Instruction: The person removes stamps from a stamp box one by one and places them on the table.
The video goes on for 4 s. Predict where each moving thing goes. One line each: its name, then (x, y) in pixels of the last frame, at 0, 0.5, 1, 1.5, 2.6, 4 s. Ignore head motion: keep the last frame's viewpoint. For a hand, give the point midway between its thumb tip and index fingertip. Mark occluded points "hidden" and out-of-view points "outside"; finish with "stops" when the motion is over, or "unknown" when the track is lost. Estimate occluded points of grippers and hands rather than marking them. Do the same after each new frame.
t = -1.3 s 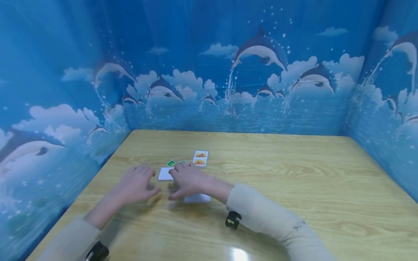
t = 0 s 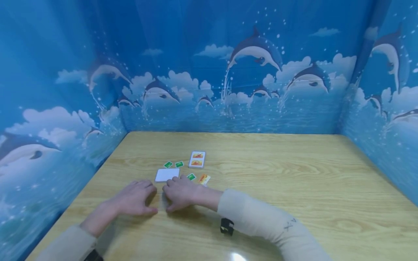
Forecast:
clear plastic stamp box lid: (159, 200) (160, 199) (162, 195) (163, 191) (168, 176) (168, 175)
left hand: (156, 203) (156, 200) (158, 195) (160, 191) (164, 176) (162, 174)
right hand: (166, 203) (167, 200) (168, 196) (170, 192) (175, 176) (172, 174)

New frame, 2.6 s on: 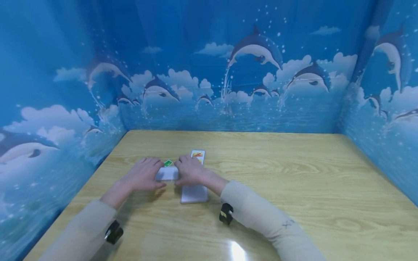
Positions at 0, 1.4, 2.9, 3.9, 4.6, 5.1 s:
left hand: (164, 175) (162, 173) (163, 174) (162, 174) (163, 173) (165, 167)

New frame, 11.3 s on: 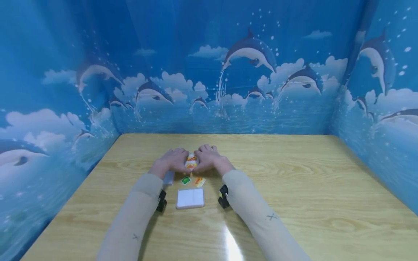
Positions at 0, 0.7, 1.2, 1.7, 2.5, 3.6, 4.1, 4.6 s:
clear plastic stamp box lid: (192, 159) (192, 160) (192, 159) (201, 158) (212, 162) (220, 164) stops
right hand: (192, 162) (193, 164) (194, 162) (200, 159) (213, 161) (220, 164) (216, 159) (211, 158)

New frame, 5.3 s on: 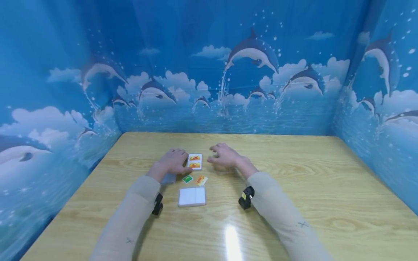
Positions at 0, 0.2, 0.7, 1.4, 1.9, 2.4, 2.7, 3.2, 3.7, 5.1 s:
right hand: (208, 154) (206, 152) (201, 150) (196, 151) (197, 154) (197, 158) (197, 159) (197, 158) stops

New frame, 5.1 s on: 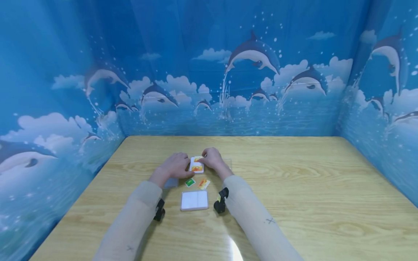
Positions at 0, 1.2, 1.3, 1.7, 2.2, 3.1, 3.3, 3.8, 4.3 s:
orange and yellow stamp: (199, 159) (199, 160) (199, 159) (199, 159) (199, 158) (199, 159) (200, 159) (207, 154) (210, 156)
right hand: (200, 158) (200, 159) (201, 159) (200, 158) (199, 158) (200, 157) (201, 156) (208, 151) (212, 153)

